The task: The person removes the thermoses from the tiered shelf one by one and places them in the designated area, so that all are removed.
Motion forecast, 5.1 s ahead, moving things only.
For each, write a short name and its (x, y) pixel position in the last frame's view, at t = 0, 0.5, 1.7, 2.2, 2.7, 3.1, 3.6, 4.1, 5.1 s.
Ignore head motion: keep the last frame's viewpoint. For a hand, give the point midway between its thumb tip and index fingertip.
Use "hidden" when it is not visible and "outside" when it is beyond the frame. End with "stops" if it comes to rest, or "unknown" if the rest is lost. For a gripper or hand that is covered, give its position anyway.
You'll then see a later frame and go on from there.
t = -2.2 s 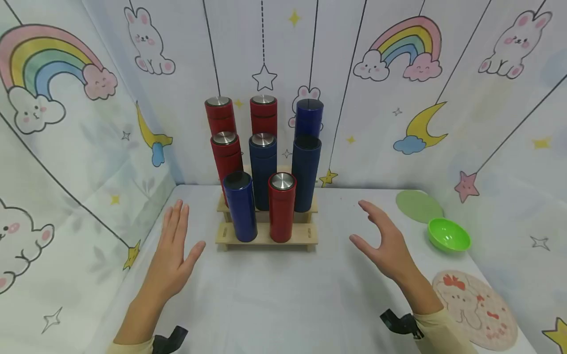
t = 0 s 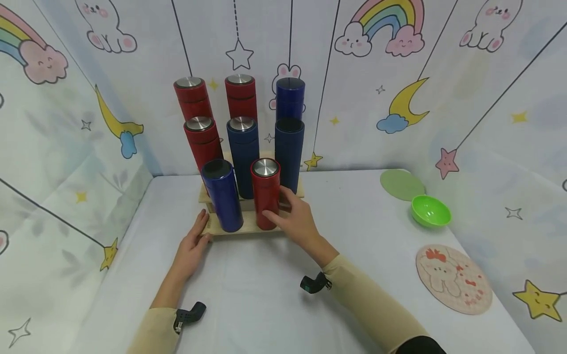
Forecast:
red thermos with silver lid: (267, 195) (268, 195) (302, 192) (315, 185) (327, 173) (328, 163) (324, 157) (323, 158) (318, 164)
right hand: (269, 200) (271, 200) (304, 197) (319, 191) (328, 179) (330, 168) (326, 162) (325, 162) (321, 167)

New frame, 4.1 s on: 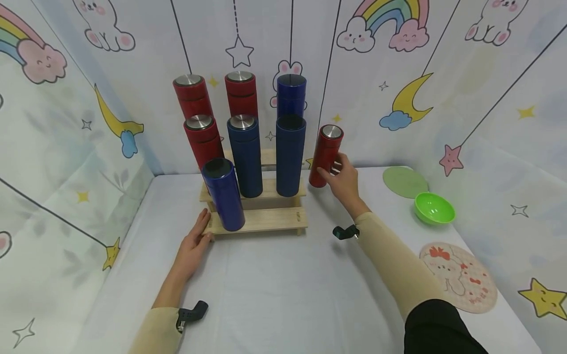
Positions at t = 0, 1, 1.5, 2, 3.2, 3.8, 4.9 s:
right hand: (327, 160) (323, 165) (323, 166) (327, 166) (310, 171) (295, 167) (292, 165)

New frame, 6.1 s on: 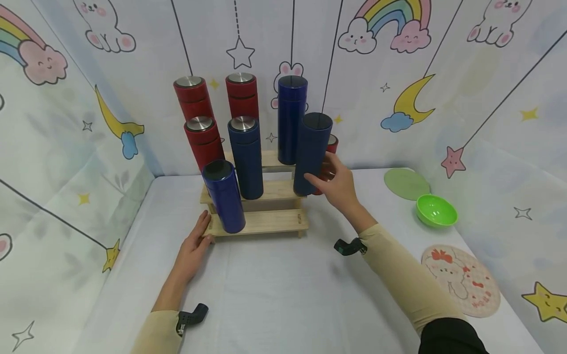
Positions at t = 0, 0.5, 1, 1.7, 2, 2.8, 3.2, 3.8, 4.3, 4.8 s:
matte navy thermos with black lid: (311, 154) (322, 155) (332, 157) (342, 161) stops
right hand: (312, 164) (323, 165) (332, 166) (342, 168) (344, 169) (347, 167) (348, 168) (347, 168) (348, 169) (352, 167)

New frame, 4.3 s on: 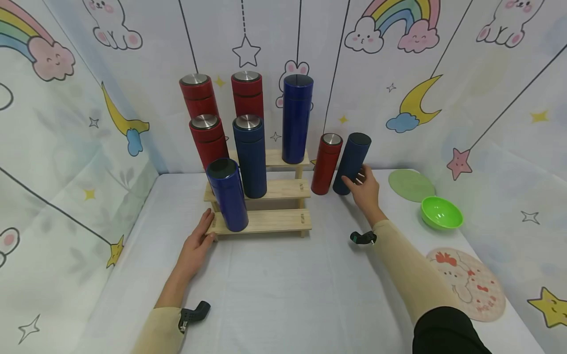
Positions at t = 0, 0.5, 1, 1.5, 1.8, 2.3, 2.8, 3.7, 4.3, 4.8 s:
right hand: (352, 169) (357, 168) (359, 166) (336, 168) (318, 175) (292, 185) (265, 193) (246, 199) (238, 198) (235, 198)

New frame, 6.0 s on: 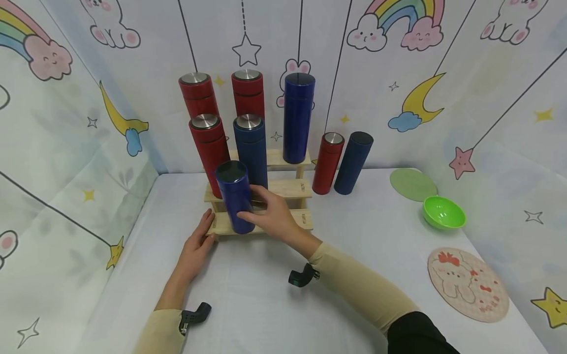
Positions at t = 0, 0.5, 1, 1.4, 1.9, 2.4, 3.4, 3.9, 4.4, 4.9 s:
glossy blue thermos with black lid: (237, 198) (248, 199) (260, 198) (273, 195) (284, 193) (293, 192) (313, 189) (324, 189) (336, 185) (347, 182)
right hand: (242, 202) (253, 201) (264, 200) (276, 199) (288, 196) (297, 195) (318, 193) (328, 192) (341, 187) (352, 185)

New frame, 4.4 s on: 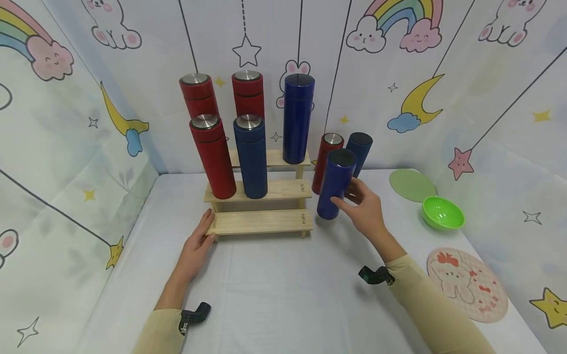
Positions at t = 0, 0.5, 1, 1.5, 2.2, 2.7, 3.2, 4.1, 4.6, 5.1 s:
glossy blue thermos with black lid: (336, 185) (346, 182) (356, 182) (367, 179) (378, 172) (378, 166) stops
right hand: (341, 187) (351, 185) (360, 183) (371, 181) (382, 174) (382, 167) (381, 167) (382, 169) (385, 168) (366, 168)

